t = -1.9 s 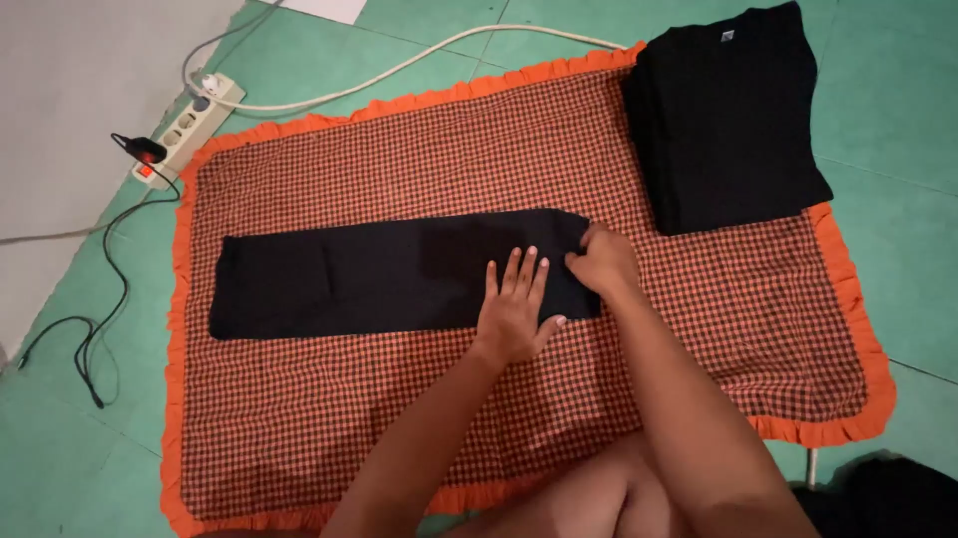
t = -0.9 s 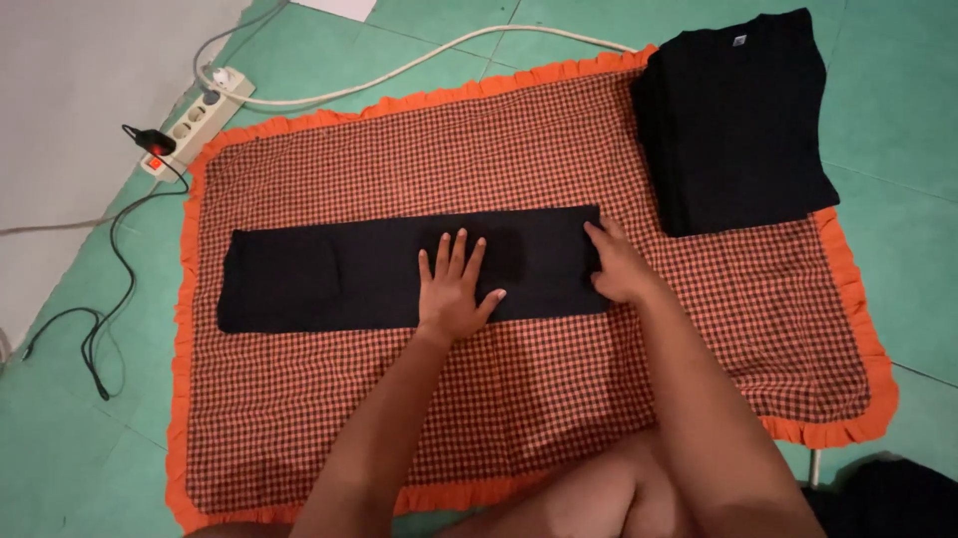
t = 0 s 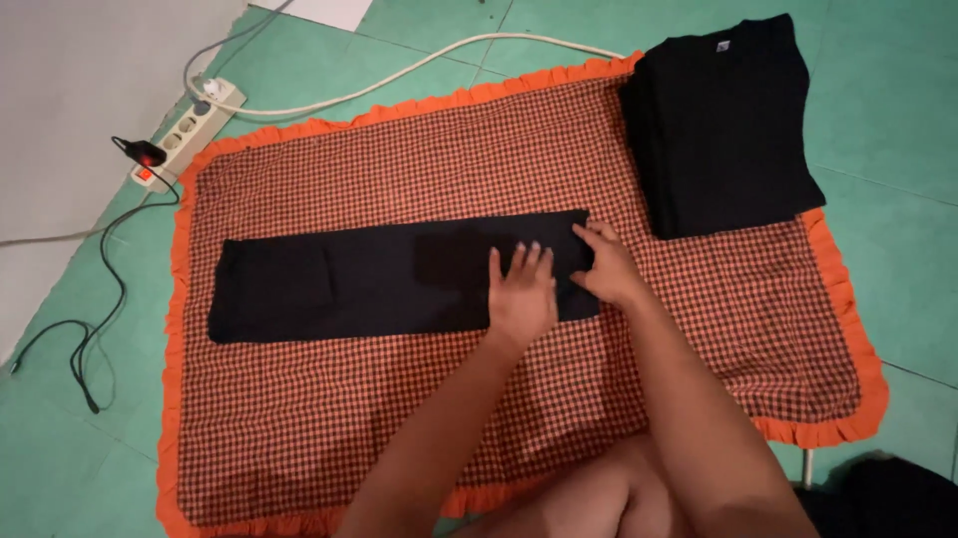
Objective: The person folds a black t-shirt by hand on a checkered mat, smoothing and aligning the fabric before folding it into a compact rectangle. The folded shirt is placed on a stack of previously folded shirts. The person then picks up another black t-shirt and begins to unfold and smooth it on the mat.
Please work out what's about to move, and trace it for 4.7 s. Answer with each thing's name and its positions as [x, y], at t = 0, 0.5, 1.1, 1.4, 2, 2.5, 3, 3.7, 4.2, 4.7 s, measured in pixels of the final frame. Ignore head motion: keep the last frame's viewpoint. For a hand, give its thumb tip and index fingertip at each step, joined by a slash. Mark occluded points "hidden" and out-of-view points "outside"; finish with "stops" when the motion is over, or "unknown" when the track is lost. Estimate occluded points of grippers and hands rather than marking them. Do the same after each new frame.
black t-shirt: [404, 278] [400, 276] [378, 277] [379, 276] [380, 284] stops
left hand: [555, 278]/[552, 247] [545, 258]/[545, 239] [502, 247]/[481, 254] [514, 292]/[475, 259] [503, 311]/[473, 290] [488, 318]/[465, 296] [500, 313]/[467, 295] [491, 309]/[467, 283] [506, 288]/[488, 228] [513, 335]/[498, 259]
right hand: [572, 273]/[577, 226] [565, 273]/[563, 213] [536, 245]/[531, 220] [548, 252]/[540, 229] [489, 233]/[484, 222] [497, 225]/[499, 219] [499, 254]/[500, 226] [498, 318]/[494, 236] [515, 285]/[518, 228] [526, 329]/[531, 240]

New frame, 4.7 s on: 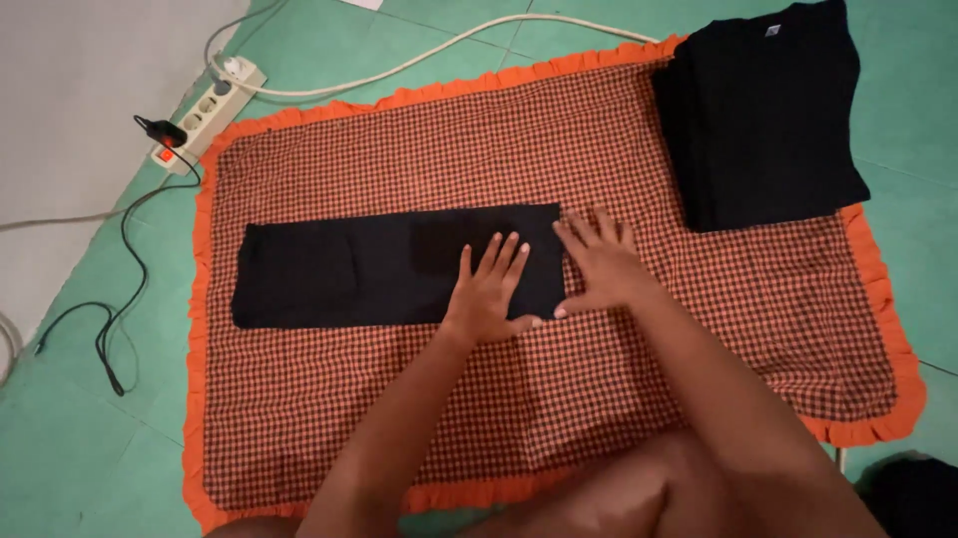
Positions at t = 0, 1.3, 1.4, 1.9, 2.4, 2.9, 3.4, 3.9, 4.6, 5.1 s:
black t-shirt: [400, 269] [399, 269] [399, 267] [399, 268] [401, 270] [400, 271] [396, 267] [390, 269] [372, 272] [317, 276]
left hand: [540, 325]/[526, 247] [530, 311]/[525, 220] [528, 316]/[520, 217] [551, 324]/[528, 227] [551, 329]/[518, 222] [551, 331]/[518, 223] [573, 318]/[537, 226] [551, 289]/[515, 230] [485, 297]/[475, 243] [354, 294]/[360, 271]
right hand: [554, 319]/[559, 228] [558, 323]/[546, 230] [557, 330]/[550, 225] [562, 271]/[565, 222] [545, 262]/[551, 223] [537, 271]/[534, 230] [540, 266]/[538, 216] [545, 259]/[527, 214] [500, 219]/[483, 204] [360, 194]/[368, 193]

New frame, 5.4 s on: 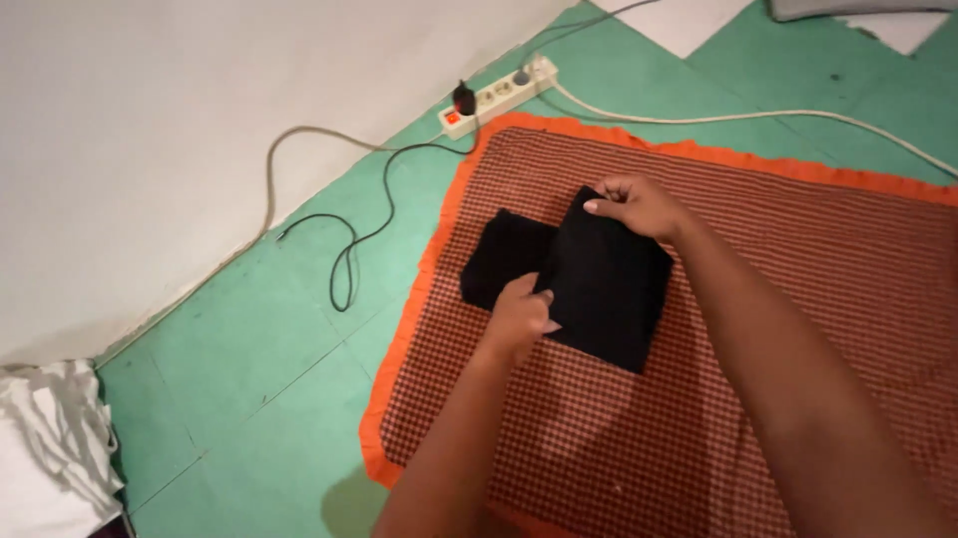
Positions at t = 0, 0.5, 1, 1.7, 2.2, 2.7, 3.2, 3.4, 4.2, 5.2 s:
black t-shirt: [584, 284] [544, 284] [542, 281] [554, 274] [554, 280] stops
left hand: [550, 281]/[541, 269] [480, 284]/[470, 291] [465, 291]/[461, 296] [474, 231]/[471, 217] [544, 259]/[529, 218] [524, 275]/[501, 211] [531, 295]/[504, 250] [519, 302]/[476, 260] [472, 291]/[458, 297] [522, 298]/[481, 257]
right hand: [584, 211]/[590, 214] [516, 212]/[528, 212] [517, 211]/[524, 211] [600, 210]/[608, 192] [569, 337]/[599, 253] [594, 368]/[632, 269] [543, 282]/[526, 249] [504, 259]/[490, 228] [516, 219]/[524, 211] [509, 251]/[496, 223]

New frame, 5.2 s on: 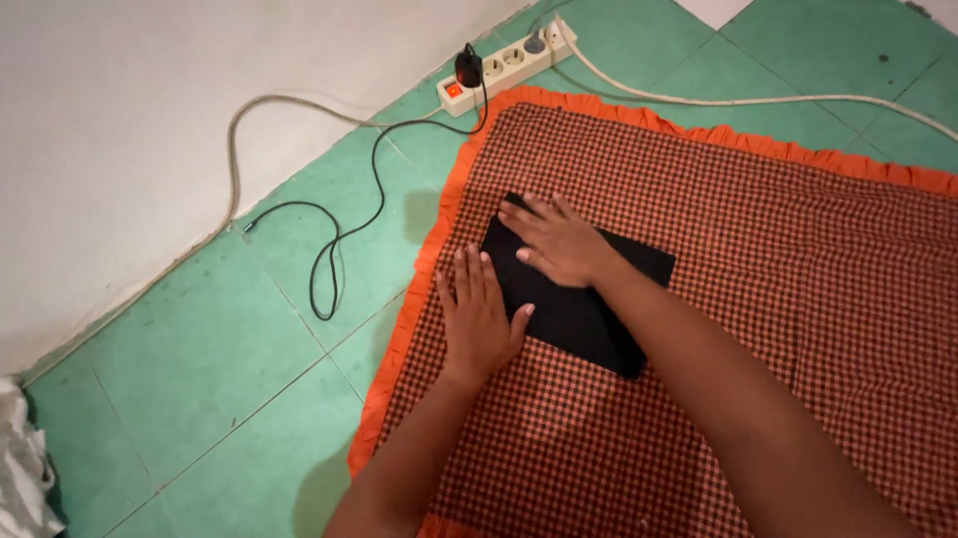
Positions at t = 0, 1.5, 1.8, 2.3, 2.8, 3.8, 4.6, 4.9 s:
left hand: [534, 305]/[485, 258] [568, 282]/[551, 226] [572, 283]/[554, 226] [571, 285]/[553, 229] [572, 285]/[554, 228] [544, 274]/[504, 212] [612, 353]/[613, 293] [621, 369]/[615, 293]
right hand: [517, 250]/[501, 216] [597, 317]/[599, 263] [650, 297]/[669, 248] [630, 390]/[660, 274] [629, 355]/[668, 262] [589, 361]/[639, 263] [627, 382]/[617, 367] [633, 378]/[625, 369]

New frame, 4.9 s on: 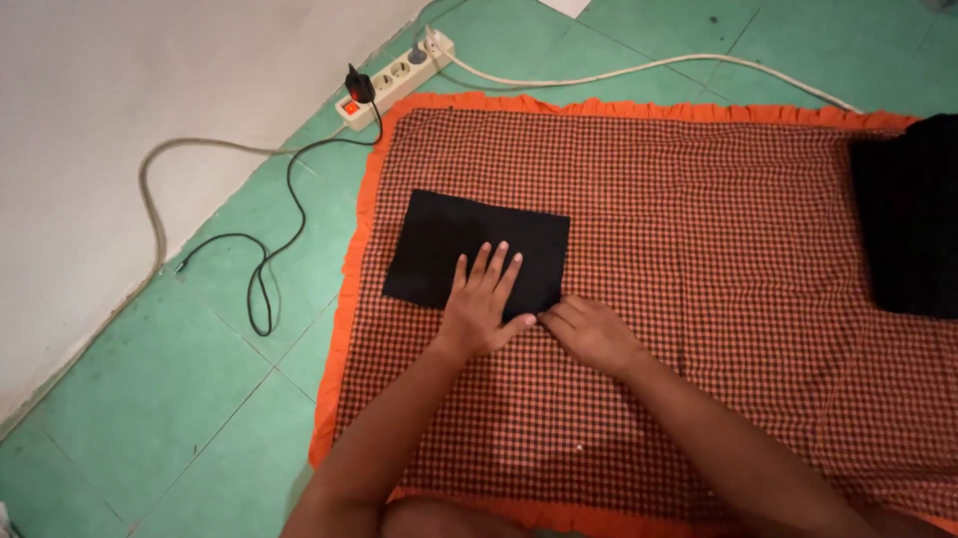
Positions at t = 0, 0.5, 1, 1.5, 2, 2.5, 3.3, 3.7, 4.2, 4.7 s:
black t-shirt: [479, 257] [478, 255] [478, 254] [481, 250] [604, 293] [691, 409] [664, 377] [668, 377] [670, 379] [675, 384]
left hand: [536, 320]/[519, 256] [510, 308]/[520, 255] [485, 308]/[487, 247] [433, 298]/[434, 248] [518, 267]/[517, 244] [640, 349]/[617, 350] [603, 339]/[566, 309] [589, 392]/[544, 362] [594, 406]/[568, 397] [590, 414]/[569, 410]
right hand: [551, 327]/[545, 321] [546, 315]/[533, 296] [562, 305]/[511, 270] [561, 293]/[512, 268] [695, 292]/[667, 261] [780, 371]/[759, 364] [738, 394]/[733, 350] [735, 400]/[734, 359] [750, 405]/[740, 358] [747, 419]/[775, 343]

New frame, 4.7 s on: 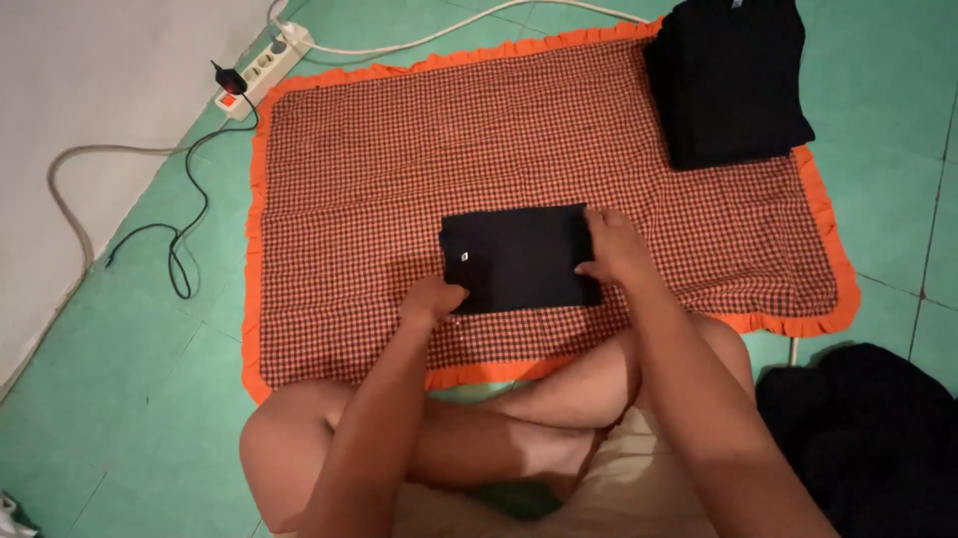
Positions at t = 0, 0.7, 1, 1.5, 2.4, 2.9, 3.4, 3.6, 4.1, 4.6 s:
left hand: [459, 297]/[450, 302] [504, 254]/[484, 219] [515, 272]/[494, 225] [522, 265]/[487, 223] [521, 293]/[488, 218] [532, 307]/[506, 225] [560, 322]/[550, 269] [538, 268]/[533, 247] [509, 257]/[464, 213] [491, 243]/[465, 216]
right hand: [577, 272]/[588, 209] [518, 274]/[528, 213] [527, 261]/[524, 224] [555, 235]/[568, 193] [532, 301]/[541, 225] [565, 293]/[578, 201] [565, 228]/[573, 201] [555, 226]/[566, 193] [544, 248]/[557, 215] [543, 247]/[557, 214]

